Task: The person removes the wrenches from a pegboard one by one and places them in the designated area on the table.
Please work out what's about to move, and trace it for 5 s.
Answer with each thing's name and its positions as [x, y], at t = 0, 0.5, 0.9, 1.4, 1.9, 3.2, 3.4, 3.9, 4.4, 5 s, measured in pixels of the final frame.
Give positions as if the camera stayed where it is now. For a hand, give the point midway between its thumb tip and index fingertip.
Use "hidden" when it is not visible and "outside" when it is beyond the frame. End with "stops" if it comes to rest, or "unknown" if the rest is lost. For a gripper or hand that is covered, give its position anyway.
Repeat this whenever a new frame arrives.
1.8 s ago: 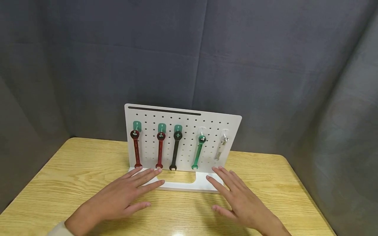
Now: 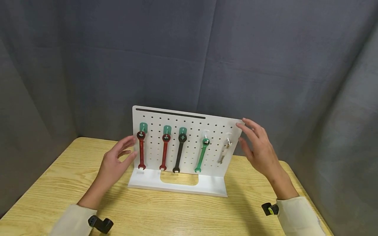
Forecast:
red combination wrench: [142, 151] [142, 151] [142, 151] [142, 151] [142, 152] [141, 155] [140, 155] [139, 157] stops
left hand: [140, 143] [142, 144] [144, 146] [146, 147] [146, 155] [146, 158] [145, 157] [143, 158] stops
right hand: [236, 132] [239, 125] [241, 122] [239, 122] stops

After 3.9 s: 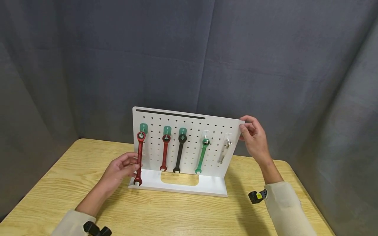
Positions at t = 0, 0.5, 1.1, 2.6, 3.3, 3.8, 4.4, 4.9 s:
red combination wrench: [139, 157] [138, 158] [138, 159] [122, 173] [121, 176] stops
left hand: [143, 158] [142, 159] [143, 160] [127, 171] [127, 172] [128, 173] [140, 169] [154, 163]

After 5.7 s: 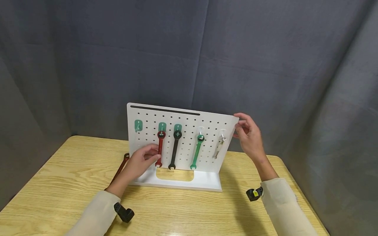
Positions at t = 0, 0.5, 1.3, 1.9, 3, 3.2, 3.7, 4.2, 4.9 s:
red combination wrench: [160, 149] [161, 152] [161, 157] [160, 158] [157, 159] [153, 161] [141, 168] [128, 175] [112, 169]
left hand: [163, 151] [165, 157] [166, 159] [166, 157] [162, 158] [159, 159] [148, 165] [134, 169] [120, 165]

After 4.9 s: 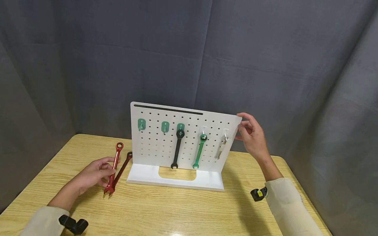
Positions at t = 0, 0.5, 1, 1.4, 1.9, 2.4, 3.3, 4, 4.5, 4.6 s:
left hand: [123, 164] [118, 165] [119, 166] [120, 167] [119, 167] [121, 167] [145, 158] [166, 154] [172, 149] [174, 149]

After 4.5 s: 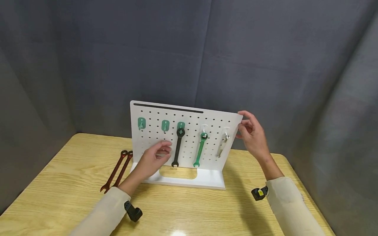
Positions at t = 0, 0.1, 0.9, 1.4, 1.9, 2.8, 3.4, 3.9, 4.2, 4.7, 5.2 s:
black combination wrench: [178, 147] [178, 147] [180, 149] [179, 150] [178, 152] [178, 155] [178, 156] [179, 158] [178, 159] [178, 158] [173, 160]
left hand: [173, 148] [175, 148] [181, 148] [181, 150] [180, 150] [180, 153] [180, 153] [181, 155] [181, 155] [182, 153] [176, 155]

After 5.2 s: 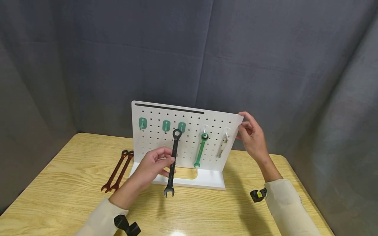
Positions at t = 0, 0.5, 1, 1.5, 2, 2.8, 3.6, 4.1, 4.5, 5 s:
black combination wrench: [174, 161] [160, 165] [143, 167] [126, 168] [116, 167] [106, 167] [107, 169] stops
left hand: [177, 155] [164, 160] [149, 162] [133, 161] [124, 160] [115, 159] stops

